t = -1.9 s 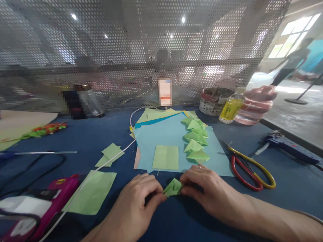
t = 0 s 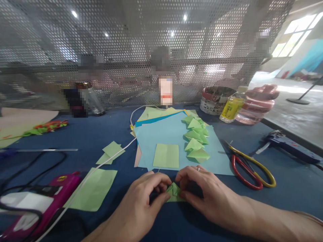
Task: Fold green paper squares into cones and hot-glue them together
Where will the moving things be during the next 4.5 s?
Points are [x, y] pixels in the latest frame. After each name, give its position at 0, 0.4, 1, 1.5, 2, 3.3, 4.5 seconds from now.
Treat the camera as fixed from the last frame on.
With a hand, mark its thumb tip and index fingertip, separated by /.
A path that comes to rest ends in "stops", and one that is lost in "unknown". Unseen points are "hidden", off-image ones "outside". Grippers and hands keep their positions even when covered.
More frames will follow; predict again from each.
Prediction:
folded green paper cone: [174, 193] [174, 192] [174, 192] [173, 192] [173, 191] [172, 186] [172, 193]
left hand: [164, 193]/[170, 188] [163, 191]/[170, 188] [165, 187]/[171, 188] [167, 184]/[168, 194] [167, 185]/[171, 198] [165, 206]/[177, 198] [156, 199]/[175, 199]
right hand: [186, 192]/[178, 185] [185, 189]/[178, 186] [183, 185]/[178, 190] [181, 187]/[178, 191] [181, 186]/[177, 194] [185, 192]/[182, 201] [174, 189]/[175, 185]

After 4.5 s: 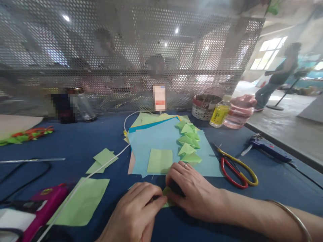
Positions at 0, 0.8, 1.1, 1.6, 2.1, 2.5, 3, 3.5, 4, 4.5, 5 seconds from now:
folded green paper cone: [167, 196] [188, 148] [187, 144] [208, 168] stops
green paper square: [160, 161] [160, 161] [160, 161] [160, 158] [158, 175] [152, 196] [157, 202] [159, 194] stops
left hand: [150, 204]/[169, 202] [146, 194]/[163, 196] [149, 198]/[165, 199] [148, 201]/[164, 202] [143, 176]/[145, 162] [156, 182]/[154, 166] [151, 192]/[157, 177] [155, 197]/[151, 207] [153, 193]/[156, 183] [153, 194]/[154, 189] [152, 193]/[157, 185]
right hand: [168, 193]/[169, 189] [195, 148]/[190, 143] [191, 144]/[187, 139] [162, 158]/[162, 144] [165, 160]/[161, 153] [176, 165]/[166, 159] [174, 198]/[176, 208] [168, 194]/[174, 195] [171, 197]/[171, 183] [172, 195]/[171, 185] [174, 193]/[172, 186]

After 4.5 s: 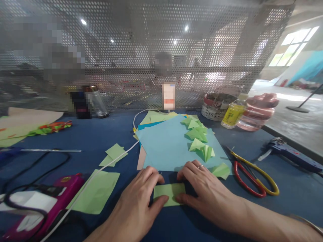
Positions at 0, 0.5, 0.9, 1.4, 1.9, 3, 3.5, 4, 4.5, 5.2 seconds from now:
green paper square: [170, 194] [170, 195] [170, 195] [170, 196] [170, 195] [170, 196] [171, 196] [169, 195] [166, 214] [165, 201]
left hand: [161, 192]/[163, 188] [161, 192]/[166, 184] [162, 193]/[166, 188] [162, 193]/[164, 191] [162, 193]/[165, 194] [161, 194]/[168, 188] [161, 195]/[168, 187] [159, 195]/[168, 183] [168, 182]/[169, 177] [165, 195]/[171, 177]
right hand: [181, 196]/[180, 185] [183, 194]/[181, 187] [185, 192]/[182, 190] [186, 192]/[182, 192] [187, 191]/[176, 187] [184, 194]/[181, 188] [180, 201]/[176, 190] [179, 199]/[182, 201] [192, 233]/[183, 229] [176, 190]/[176, 192]

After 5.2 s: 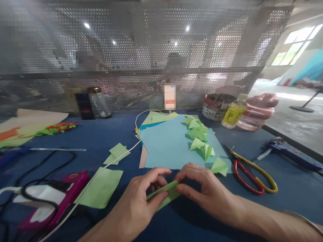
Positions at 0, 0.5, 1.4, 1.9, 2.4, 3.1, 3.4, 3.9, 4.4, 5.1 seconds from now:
green paper square: [165, 194] [169, 186] [169, 191] [169, 192] [170, 193] [170, 190] [170, 190] [171, 188] [167, 180] [167, 176]
left hand: [165, 190]/[171, 174] [170, 185]/[167, 184] [169, 185]/[165, 195] [169, 186]/[166, 196] [170, 187]/[167, 198] [174, 201]/[168, 210] [170, 200]/[168, 213] [171, 194]/[163, 210] [164, 185]/[155, 199] [160, 169]/[157, 179]
right hand: [176, 186]/[176, 188] [181, 173]/[187, 184] [179, 176]/[180, 186] [175, 192]/[184, 202] [174, 192]/[188, 204] [174, 190]/[192, 201] [173, 194]/[184, 203] [176, 190]/[181, 198] [179, 181]/[187, 189] [179, 175]/[183, 183]

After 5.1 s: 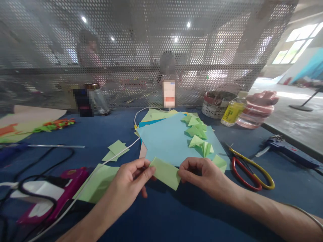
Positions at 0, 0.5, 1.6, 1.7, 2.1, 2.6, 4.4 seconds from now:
green paper square: [166, 173] [159, 173] [149, 168] [149, 167] [135, 156] [136, 157] [135, 163]
red and yellow scissors: [248, 168] [248, 168] hidden hidden [174, 194] [161, 204] hidden
left hand: [159, 166]/[155, 175] [167, 174]/[166, 176] [157, 166]/[159, 165] [157, 166]/[159, 162] [144, 156]/[148, 151] [144, 157]/[149, 152] [144, 159]/[150, 156]

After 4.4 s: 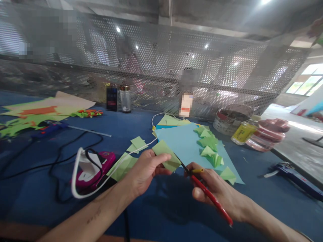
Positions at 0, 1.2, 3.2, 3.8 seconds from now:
green paper square: [167, 156] [167, 157] [171, 165] [172, 166]
left hand: [176, 154]/[177, 154] [177, 155]/[178, 155] [179, 162]/[185, 159] [180, 165]/[184, 164]

